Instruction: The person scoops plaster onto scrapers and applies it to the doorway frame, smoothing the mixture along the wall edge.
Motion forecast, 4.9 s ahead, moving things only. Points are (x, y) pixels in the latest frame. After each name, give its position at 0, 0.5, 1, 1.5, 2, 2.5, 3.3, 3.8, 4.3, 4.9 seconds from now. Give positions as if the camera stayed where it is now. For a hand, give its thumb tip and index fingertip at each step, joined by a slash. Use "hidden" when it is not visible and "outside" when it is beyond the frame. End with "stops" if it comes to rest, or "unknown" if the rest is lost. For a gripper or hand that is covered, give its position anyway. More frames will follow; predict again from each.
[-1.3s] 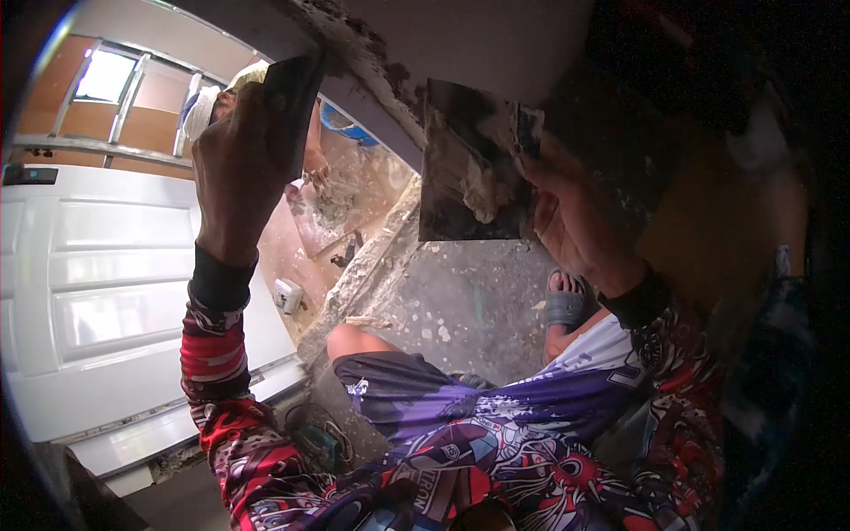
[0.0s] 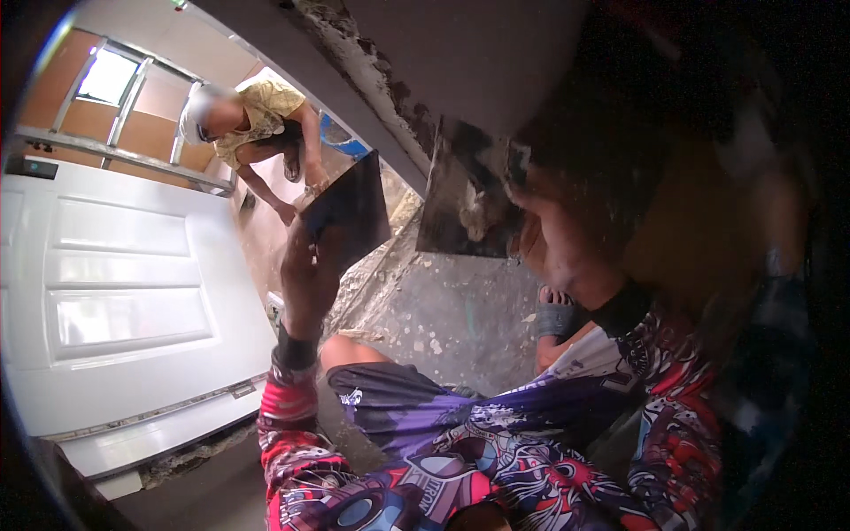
dark rectangular metal scraper: (348, 216) (398, 239) (255, 142) (229, 89) (268, 108) (296, 123) (337, 143) (347, 140) (369, 100) (347, 94)
plaster-covered rectangular metal scraper: (471, 191) (461, 182) (463, 173) (460, 173) (460, 171) (464, 169) (466, 168) (499, 146) (509, 145) (508, 132)
left hand: (336, 235)/(332, 212) (379, 276)/(384, 248) (235, 157)/(221, 153) (225, 90)/(203, 91) (260, 107)/(244, 103) (286, 124)/(275, 122) (331, 168)/(319, 147) (352, 171)/(337, 143) (398, 129)/(368, 103) (375, 132)/(345, 106)
right hand: (511, 193)/(498, 173) (503, 182)/(492, 159) (509, 171)/(490, 139) (514, 165)/(491, 147) (512, 167)/(491, 141) (513, 159)/(495, 142) (516, 162)/(497, 144) (539, 157)/(522, 125) (551, 151)/(532, 117) (549, 143)/(528, 109)

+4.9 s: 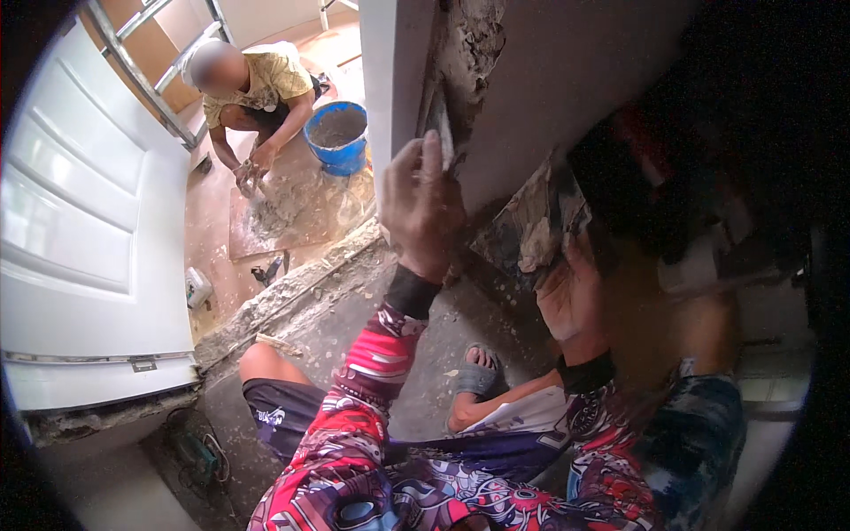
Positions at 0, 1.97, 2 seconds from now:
dark rectangular metal scraper: (437, 122) (412, 351) (411, 349)
plaster-covered rectangular metal scraper: (542, 219) (438, 300) (437, 299)
left hand: (436, 167)/(436, 133) (399, 334)/(405, 339) (399, 332)/(406, 336)
right hand: (573, 241)/(563, 208) (453, 296)/(445, 285) (452, 294)/(444, 284)

